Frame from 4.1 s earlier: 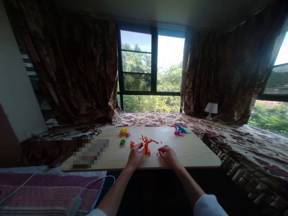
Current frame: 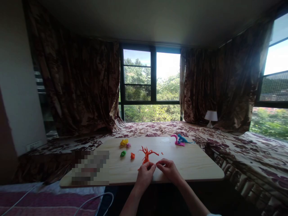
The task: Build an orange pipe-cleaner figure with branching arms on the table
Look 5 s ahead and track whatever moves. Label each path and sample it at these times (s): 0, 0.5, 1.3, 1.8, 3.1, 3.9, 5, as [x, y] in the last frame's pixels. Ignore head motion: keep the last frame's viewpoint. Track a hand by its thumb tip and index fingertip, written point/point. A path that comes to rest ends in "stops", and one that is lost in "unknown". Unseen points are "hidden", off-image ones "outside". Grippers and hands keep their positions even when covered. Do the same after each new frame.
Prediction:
small orange clay piece: [156, 164] [157, 165] [157, 164] [159, 160] [154, 145] [151, 149] [151, 153]
left hand: [156, 164]/[156, 168] [157, 165]/[157, 166] [156, 164]/[158, 164] [151, 171]/[153, 170] [150, 160]/[151, 161] [149, 162]/[151, 162] [149, 163]/[151, 163]
right hand: [158, 164]/[156, 165] [158, 163]/[157, 165] [159, 163]/[157, 164] [161, 161]/[160, 161] [156, 145]/[154, 145] [156, 148]/[151, 148] [155, 154]/[151, 154]

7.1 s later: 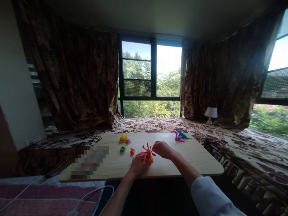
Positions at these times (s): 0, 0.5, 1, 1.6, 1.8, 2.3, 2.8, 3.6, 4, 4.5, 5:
orange branching tree figure: [148, 155] [149, 155] [150, 148] stops
short orange clay strip: hidden hidden hidden [140, 163] [140, 164] [157, 158] [161, 155] [163, 156] hidden hidden hidden
left hand: [149, 158]/[150, 159] [150, 158]/[151, 159] [150, 151]/[151, 152] [131, 158]/[133, 156] [138, 161]/[138, 160] [160, 159]/[162, 161] [161, 156]/[162, 155] [158, 155]/[163, 154] [156, 155]/[163, 154] stops
right hand: [156, 149]/[153, 152] [155, 149]/[151, 151] [165, 154]/[162, 149] [167, 154]/[164, 152] [168, 154]/[165, 152] [160, 158]/[156, 157] [163, 155]/[162, 155] [166, 158]/[161, 155] [162, 162]/[159, 155] [158, 170]/[154, 159] [159, 171]/[155, 160]

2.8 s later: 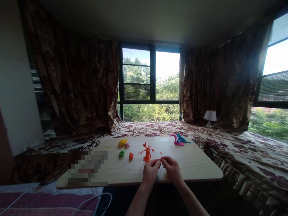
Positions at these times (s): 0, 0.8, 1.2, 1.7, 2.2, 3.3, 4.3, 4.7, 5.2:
left hand: [160, 161]/[161, 160] [157, 160]/[162, 158] [155, 159]/[162, 158] [153, 160]/[160, 158] [153, 161]/[161, 158] [156, 169]/[156, 162] [146, 168]/[147, 166] [137, 164]/[138, 162] [133, 156]/[131, 156]
right hand: [162, 159]/[161, 160] [165, 163]/[160, 160] [162, 167]/[158, 159] [157, 175]/[153, 164] [158, 175]/[154, 164] [158, 173]/[154, 163] [149, 168]/[147, 167] [139, 165]/[136, 165] [139, 157]/[137, 153]

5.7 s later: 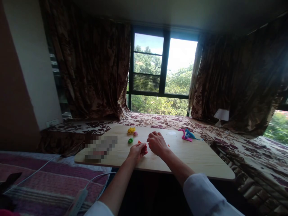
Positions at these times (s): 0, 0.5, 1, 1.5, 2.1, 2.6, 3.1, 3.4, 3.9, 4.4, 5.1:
left hand: [147, 144]/[145, 144] [147, 143]/[145, 144] [147, 142]/[146, 143] [147, 144]/[146, 143] [147, 144]/[147, 144] [148, 143]/[147, 144] [147, 144]/[146, 144] [145, 150]/[145, 148] [164, 156]/[159, 147] [162, 153]/[158, 145] [142, 145]/[142, 141]
right hand: [150, 143]/[148, 143] [149, 142]/[149, 144] [149, 142]/[149, 144] [164, 140]/[161, 136] [175, 152]/[172, 151] [174, 152]/[172, 152] [174, 152]/[172, 152] [175, 152]/[172, 153] [175, 153]/[172, 152] [170, 144]/[169, 142] [171, 152]/[170, 151]

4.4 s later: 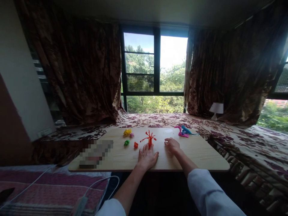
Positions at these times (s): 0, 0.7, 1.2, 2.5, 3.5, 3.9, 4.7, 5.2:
orange clay lump: [136, 145] [135, 144] [159, 157] hidden hidden hidden hidden hidden
left hand: [158, 152]/[153, 144] [137, 146]/[137, 142] [160, 158]/[163, 154] [156, 166]/[158, 159] stops
right hand: [165, 142]/[165, 141] [166, 151]/[165, 150] [161, 157]/[158, 158] [176, 160]/[172, 160] [173, 148]/[173, 145] [163, 152]/[164, 147] [174, 148]/[174, 144] [167, 148]/[168, 144]

